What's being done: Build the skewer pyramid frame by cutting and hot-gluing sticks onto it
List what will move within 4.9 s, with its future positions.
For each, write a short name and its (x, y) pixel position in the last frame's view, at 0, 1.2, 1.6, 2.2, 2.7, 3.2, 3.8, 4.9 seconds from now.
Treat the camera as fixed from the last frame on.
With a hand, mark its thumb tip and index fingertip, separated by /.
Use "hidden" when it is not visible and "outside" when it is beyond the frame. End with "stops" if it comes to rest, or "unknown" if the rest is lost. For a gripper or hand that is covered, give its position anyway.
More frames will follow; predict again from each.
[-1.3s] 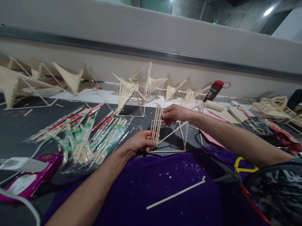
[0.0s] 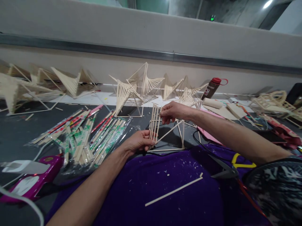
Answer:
short wooden stick: (158, 127) outside (199, 187) (204, 155) (196, 153) (201, 155) (200, 157) (196, 158)
pink hot glue gun: (222, 130) (222, 130) (222, 130) (222, 130) (222, 130) (223, 128) (243, 120) (232, 129)
left hand: (157, 143)/(157, 137) outside unknown
right hand: (160, 115)/(163, 118) outside outside/(183, 223) (245, 134)/(241, 134) (237, 136)/(234, 137) (232, 135)/(233, 137) (248, 133)/(244, 131) (235, 149)/(230, 137)

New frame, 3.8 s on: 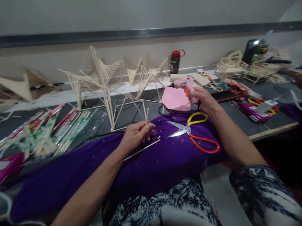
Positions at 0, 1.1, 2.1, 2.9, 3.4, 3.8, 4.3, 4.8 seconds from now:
short wooden stick: (146, 124) (139, 125) stops
pink hot glue gun: (186, 85) (162, 93) (159, 96) stops
left hand: (153, 125)/(155, 128) (145, 122)/(151, 126) (144, 123)/(152, 127) stops
right hand: (190, 94)/(189, 94) (169, 108)/(167, 101) (167, 105)/(165, 103) stops

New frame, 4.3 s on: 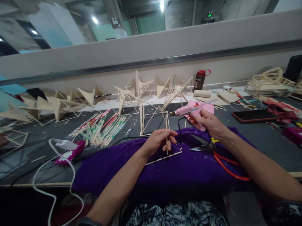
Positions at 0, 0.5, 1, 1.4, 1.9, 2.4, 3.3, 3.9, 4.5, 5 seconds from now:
short wooden stick: (167, 134) (167, 134) (167, 134) (158, 126) (147, 119) stops
pink hot glue gun: (189, 110) (189, 111) (189, 111) (190, 111) (185, 118) (184, 119) (184, 119) (184, 119) (184, 119) (197, 106)
left hand: (171, 131)/(177, 136) (171, 132)/(177, 136) (171, 132)/(177, 136) (161, 123)/(166, 122) (147, 116)/(152, 114) (149, 117)/(154, 114) (147, 116)/(152, 114) (149, 117)/(153, 115) stops
right hand: (194, 118)/(191, 116) (193, 119)/(190, 117) (194, 118)/(191, 116) (196, 120)/(192, 118) (192, 125)/(190, 123) (191, 126)/(188, 124) (191, 126)/(188, 123) (190, 126)/(187, 123) (190, 126)/(187, 124) (202, 115)/(198, 113)

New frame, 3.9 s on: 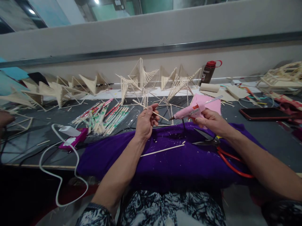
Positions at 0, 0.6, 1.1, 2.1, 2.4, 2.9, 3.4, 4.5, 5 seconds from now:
short wooden stick: (151, 110) (151, 110) (153, 110) (157, 116) (162, 114) (149, 99) (148, 100) (149, 107) (148, 107)
pink hot glue gun: (191, 112) (191, 111) (206, 97) (206, 111) hidden hidden hidden hidden hidden
left hand: (153, 107)/(157, 105) (153, 107)/(157, 105) (154, 106)/(158, 105) (159, 111)/(164, 113) (165, 112)/(170, 117) (146, 105)/(147, 104) (142, 95)/(143, 98) (148, 99)/(149, 99) (148, 98)/(149, 99)
right hand: (195, 120)/(192, 116) (196, 120)/(192, 117) (210, 108)/(206, 106) unknown

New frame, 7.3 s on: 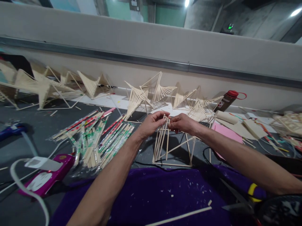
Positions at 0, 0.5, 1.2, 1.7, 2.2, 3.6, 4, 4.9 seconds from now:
left hand: (169, 120)/(170, 116) (168, 120)/(171, 117) (169, 122)/(170, 115) (161, 132)/(158, 129) (161, 159)/(163, 151) (166, 163)/(164, 158) (166, 163)/(163, 158) (165, 158)/(164, 159)

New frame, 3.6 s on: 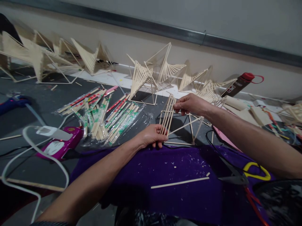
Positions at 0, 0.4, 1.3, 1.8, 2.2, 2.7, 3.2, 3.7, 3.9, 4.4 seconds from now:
right hand: (173, 107)/(175, 110) (172, 107)/(175, 110) (172, 108)/(174, 111) (171, 109)/(174, 111) (172, 109)/(174, 111) (171, 108)/(173, 110) (176, 97)/(177, 101) (175, 100)/(174, 104) stops

